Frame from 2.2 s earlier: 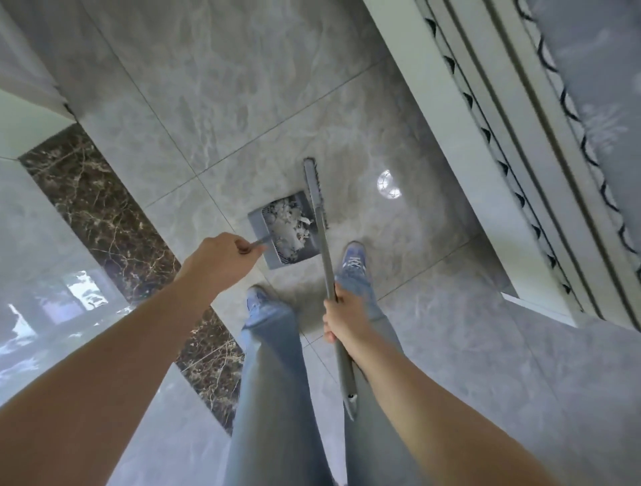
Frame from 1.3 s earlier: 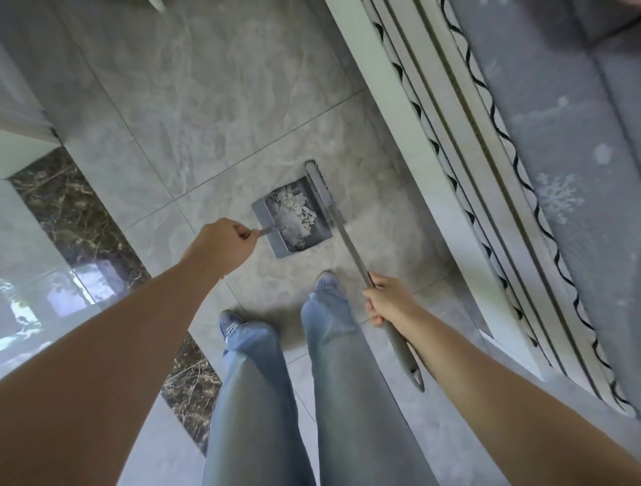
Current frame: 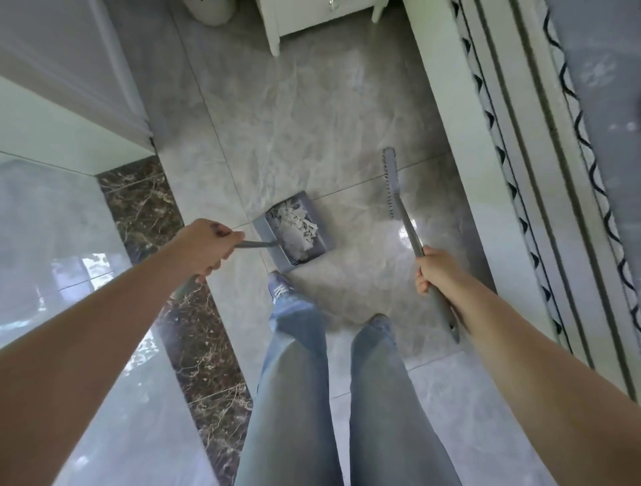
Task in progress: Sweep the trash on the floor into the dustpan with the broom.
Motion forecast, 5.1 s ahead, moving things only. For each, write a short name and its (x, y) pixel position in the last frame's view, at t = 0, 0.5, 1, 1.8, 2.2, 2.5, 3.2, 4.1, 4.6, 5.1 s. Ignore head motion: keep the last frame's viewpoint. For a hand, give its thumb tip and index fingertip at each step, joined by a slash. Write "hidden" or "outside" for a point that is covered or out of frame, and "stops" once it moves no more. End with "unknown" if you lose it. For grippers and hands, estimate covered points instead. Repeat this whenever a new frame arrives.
gray long-handled dustpan: (292, 231) (206, 205) (187, 197) (251, 142) (316, 90) (328, 71) (326, 64) (145, 92) (73, 132) (51, 130)
gray broom: (405, 215) (308, 212) (309, 177) (321, 162) (416, 81) (387, 113) (391, 107) (270, 83) (171, 83) (176, 101)
pile of white paper scraps: (296, 227) (208, 200) (188, 192) (251, 137) (315, 85) (330, 66) (326, 58) (145, 84) (73, 127) (51, 125)
left hand: (241, 235)/(222, 257) (162, 206)/(158, 226) (164, 199)/(166, 214) (221, 157)/(216, 172) (294, 91)/(287, 102) (301, 85)/(298, 98) (300, 91)/(301, 106) (108, 128)/(106, 151) (23, 166)/(27, 189) (22, 155)/(30, 179)
right hand: (425, 268)/(417, 261) (325, 255)/(318, 239) (315, 226)/(309, 216) (346, 214)/(342, 198) (429, 129)/(421, 124) (415, 160)/(413, 147) (416, 159)/(413, 149) (295, 122)/(292, 126) (198, 109)/(207, 112) (200, 132)/(208, 122)

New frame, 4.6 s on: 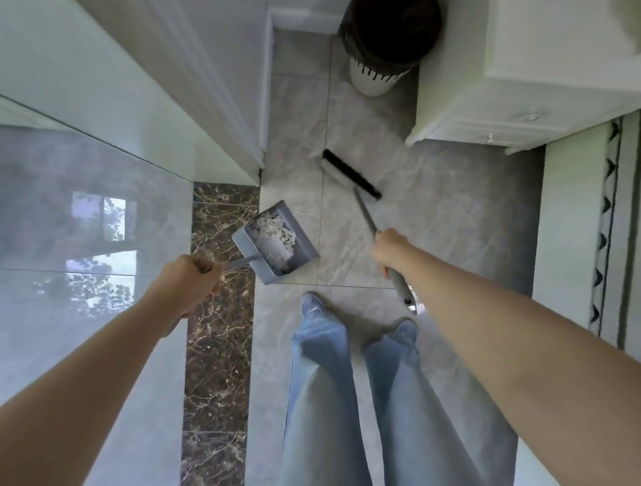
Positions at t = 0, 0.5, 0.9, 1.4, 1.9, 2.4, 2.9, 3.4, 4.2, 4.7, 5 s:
gray long-handled dustpan: (274, 243) (259, 237) (257, 238) (305, 231) (326, 228) (348, 222) (386, 195) (367, 173) (339, 173) (368, 175) (399, 152)
gray broom: (364, 208) (358, 223) (351, 265) (356, 264) (401, 278) (487, 225) (442, 178) (423, 135) (396, 154) (426, 170) (516, 129)
pile of white paper scraps: (276, 238) (260, 232) (258, 232) (308, 225) (329, 223) (352, 216) (387, 189) (366, 167) (339, 167) (366, 169) (395, 144)
left hand: (220, 264)/(216, 289) (225, 255)/(221, 279) (225, 258)/(222, 279) (290, 243)/(279, 259) (310, 234)/(295, 249) (312, 234)/(309, 247) (348, 209)/(344, 229) (330, 213)/(340, 234) (311, 191)/(315, 218) (357, 223)/(364, 243) (388, 218)/(397, 232)
right hand: (384, 250)/(382, 244) (376, 272)/(377, 252) (378, 320)/(376, 328) (370, 308)/(360, 301) (401, 311)/(393, 304) (490, 257)/(483, 255) (466, 222)/(458, 208) (461, 178)/(453, 161) (435, 182)/(421, 168) (476, 217)/(456, 200) (561, 175)/(604, 165)

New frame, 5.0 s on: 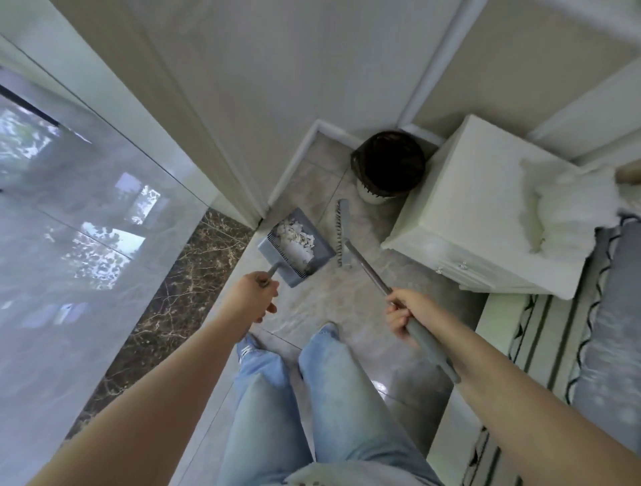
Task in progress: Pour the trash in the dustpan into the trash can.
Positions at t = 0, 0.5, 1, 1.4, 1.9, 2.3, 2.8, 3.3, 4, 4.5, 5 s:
gray long-handled dustpan: (296, 248) (315, 251) (329, 227) (317, 196) (298, 150) (305, 139) (331, 135) (343, 128) (363, 85) (377, 66) (392, 58)
gray broom: (363, 263) (395, 270) (425, 252) (401, 198) (366, 158) (388, 173) (402, 186) (410, 187) (413, 178) (423, 163) (428, 165)
pile of white paper scraps: (295, 243) (317, 245) (333, 220) (320, 188) (298, 141) (305, 129) (331, 126) (346, 119) (367, 78) (381, 58) (395, 51)
left hand: (273, 282)/(276, 293) (283, 266)/(274, 276) (291, 228)/(281, 243) (280, 182)/(268, 191) (279, 145)/(267, 150) (282, 126)/(261, 134) (304, 123)/(283, 129) (310, 124)/(296, 128) (315, 112)/(294, 120) (330, 92)/(310, 103) (343, 86)/(324, 91)
right hand: (383, 301)/(395, 303) (418, 283)/(435, 282) (456, 274)/(469, 273) (432, 217)/(430, 216) (390, 180)/(400, 187) (406, 191)/(415, 196) (420, 200)/(426, 204) (425, 200)/(436, 204) (427, 196)/(439, 200) (441, 177)/(448, 181) (449, 176)/(455, 183)

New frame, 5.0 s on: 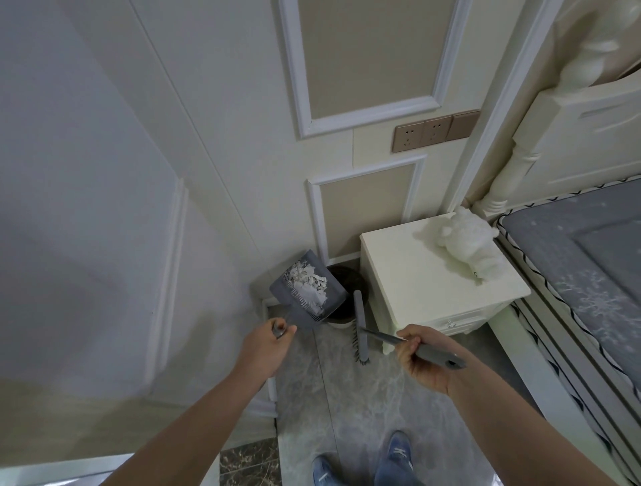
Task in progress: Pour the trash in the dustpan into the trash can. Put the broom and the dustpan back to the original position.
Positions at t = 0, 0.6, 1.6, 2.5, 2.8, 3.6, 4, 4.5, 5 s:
gray long-handled dustpan: (307, 290) (321, 272) (327, 272) (323, 271) (321, 271) (322, 274) (326, 276) (307, 340) (318, 413)
gray broom: (379, 335) (373, 347) (364, 316) (358, 324) (359, 330) (358, 328) (364, 325) (370, 329) (355, 360)
pile of white paper scraps: (306, 286) (326, 271) (333, 279) (328, 297) hidden hidden hidden (328, 324) (328, 324)
left hand: (292, 324)/(284, 338) (318, 333)/(311, 341) (338, 359)/(332, 366) (315, 371)/(315, 382) (312, 368)/(312, 381) (294, 363)/(299, 364) (284, 344)/(289, 346) (287, 284)/(288, 330) (296, 299)/(286, 341)
right hand: (395, 332)/(402, 334) (386, 346)/(392, 343) (376, 333)/(382, 326) (377, 341)/(390, 341) (375, 345)/(388, 347) (369, 345)/(381, 345) (375, 341)/(390, 339) (385, 332)/(383, 329) (362, 348)/(357, 341)

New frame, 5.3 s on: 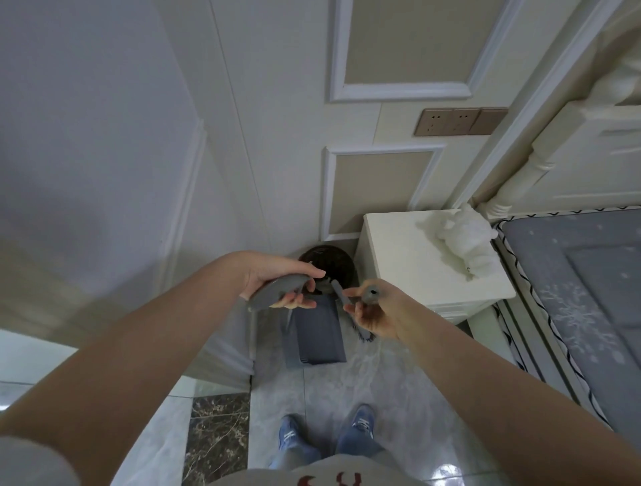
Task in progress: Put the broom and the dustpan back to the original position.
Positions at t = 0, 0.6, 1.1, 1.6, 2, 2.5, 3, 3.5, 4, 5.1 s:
gray long-handled dustpan: (314, 333) (308, 322) (314, 341) (329, 345) (324, 327) (329, 322) (321, 328) (318, 336) (310, 340) (283, 254)
gray broom: (355, 303) (346, 291) (336, 272) (330, 272) (339, 265) (335, 268) (324, 264) (311, 269) (297, 280) (280, 235)
left hand: (329, 284)/(313, 292) (304, 259)/(298, 258) (309, 257)/(300, 257) (322, 256)/(313, 252) (316, 250)/(308, 248) (327, 248)/(319, 244) (322, 246)/(308, 245) (308, 248)/(304, 235) (289, 263)/(283, 255) (275, 229)/(270, 230)
right hand: (357, 295)/(343, 297) (348, 247)/(351, 249) (326, 236)/(332, 237) (325, 240)/(336, 235) (331, 231)/(341, 221) (328, 235)/(338, 236) (340, 239)/(322, 237) (329, 242)/(319, 231) (389, 265)/(372, 258) (351, 260)/(340, 256)

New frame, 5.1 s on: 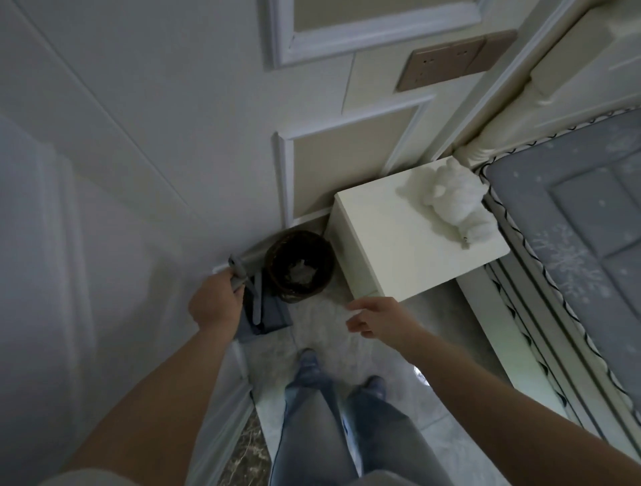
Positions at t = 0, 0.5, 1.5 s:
gray long-handled dustpan: (263, 312) (270, 280) (259, 284)
gray broom: (249, 286) (262, 261) (243, 273)
left hand: (240, 281)/(233, 281) (257, 261)/(252, 255) (219, 284)/(212, 283)
right hand: (366, 317)/(348, 311) (366, 331)/(353, 321) (354, 331)/(343, 329)

